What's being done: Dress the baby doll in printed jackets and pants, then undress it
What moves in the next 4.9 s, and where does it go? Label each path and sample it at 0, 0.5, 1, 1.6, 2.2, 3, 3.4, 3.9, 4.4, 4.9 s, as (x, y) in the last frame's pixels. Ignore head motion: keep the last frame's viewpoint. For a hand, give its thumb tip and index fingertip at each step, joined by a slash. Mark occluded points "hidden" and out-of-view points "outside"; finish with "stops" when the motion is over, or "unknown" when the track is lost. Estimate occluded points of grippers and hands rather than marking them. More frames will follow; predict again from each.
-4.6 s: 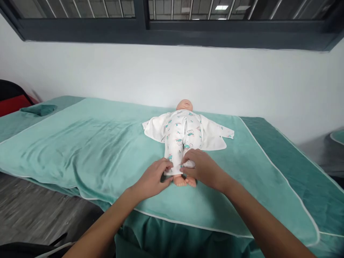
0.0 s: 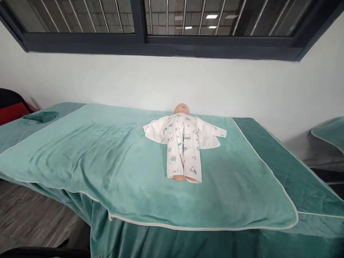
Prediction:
white printed baby jacket: (200, 130) (200, 130) (200, 130) (198, 126) (183, 122) (183, 125) (183, 125) (185, 126) (185, 131) (187, 131)

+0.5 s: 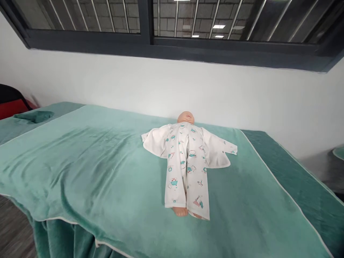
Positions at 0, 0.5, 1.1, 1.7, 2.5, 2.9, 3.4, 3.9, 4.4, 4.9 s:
white printed baby jacket: (205, 143) (205, 143) (204, 139) (187, 134) (187, 137) (187, 137) (189, 138) (189, 142) (191, 143) (188, 144)

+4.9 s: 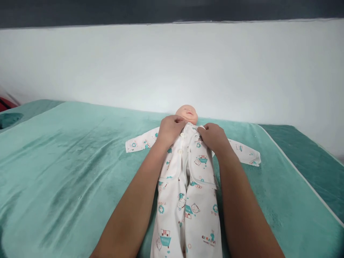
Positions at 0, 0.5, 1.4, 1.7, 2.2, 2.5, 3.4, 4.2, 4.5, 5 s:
left hand: (187, 122)/(187, 124) (185, 123)/(185, 123) (190, 122)/(188, 121) (192, 125)/(188, 121) (186, 129)/(187, 125) (182, 133)/(183, 136) (190, 134)/(189, 136) (192, 136)/(185, 136) (186, 139)/(184, 135) (182, 149)/(181, 150)
right hand: (202, 129)/(203, 134) (195, 124)/(194, 126) (190, 128)/(190, 124) (190, 130)/(189, 126) (189, 134)/(189, 124) (191, 139)/(193, 137) (192, 136)/(193, 137) (187, 144)/(186, 141) (185, 144)/(186, 134) (185, 156)/(192, 157)

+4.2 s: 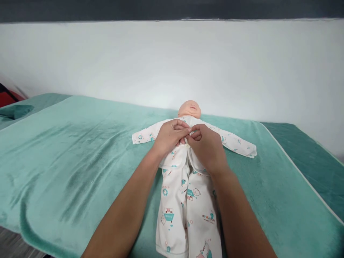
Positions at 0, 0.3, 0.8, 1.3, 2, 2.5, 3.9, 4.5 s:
left hand: (196, 127)/(189, 129) (190, 131)/(188, 127) (186, 139)/(185, 141) (189, 148)/(185, 148) (196, 137)/(193, 138) (194, 142)/(190, 142) (197, 153)/(189, 142) (186, 149)/(188, 143)
right hand: (190, 136)/(189, 133) (189, 136)/(190, 127) (189, 146)/(195, 147) (197, 146)/(199, 148) (197, 135)/(200, 135) (192, 135)/(196, 136) (189, 135)/(192, 140) (191, 134)/(193, 140)

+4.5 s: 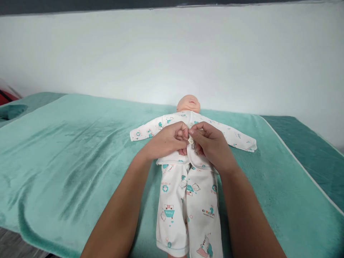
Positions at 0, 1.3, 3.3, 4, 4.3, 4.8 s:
left hand: (185, 145)/(187, 138) (191, 149)/(185, 142) (167, 122)/(171, 116) (137, 135)/(134, 127) (134, 135)/(133, 123) (134, 130)/(131, 124)

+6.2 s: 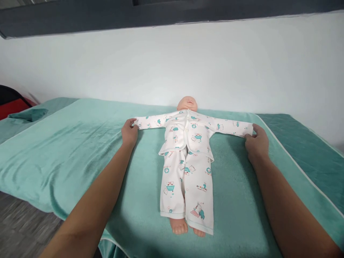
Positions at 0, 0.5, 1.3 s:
left hand: (137, 127)/(137, 119) (137, 128)/(139, 124) (163, 156)/(164, 152)
right hand: (246, 134)/(252, 124) (236, 131)/(240, 127) (208, 157)/(207, 161)

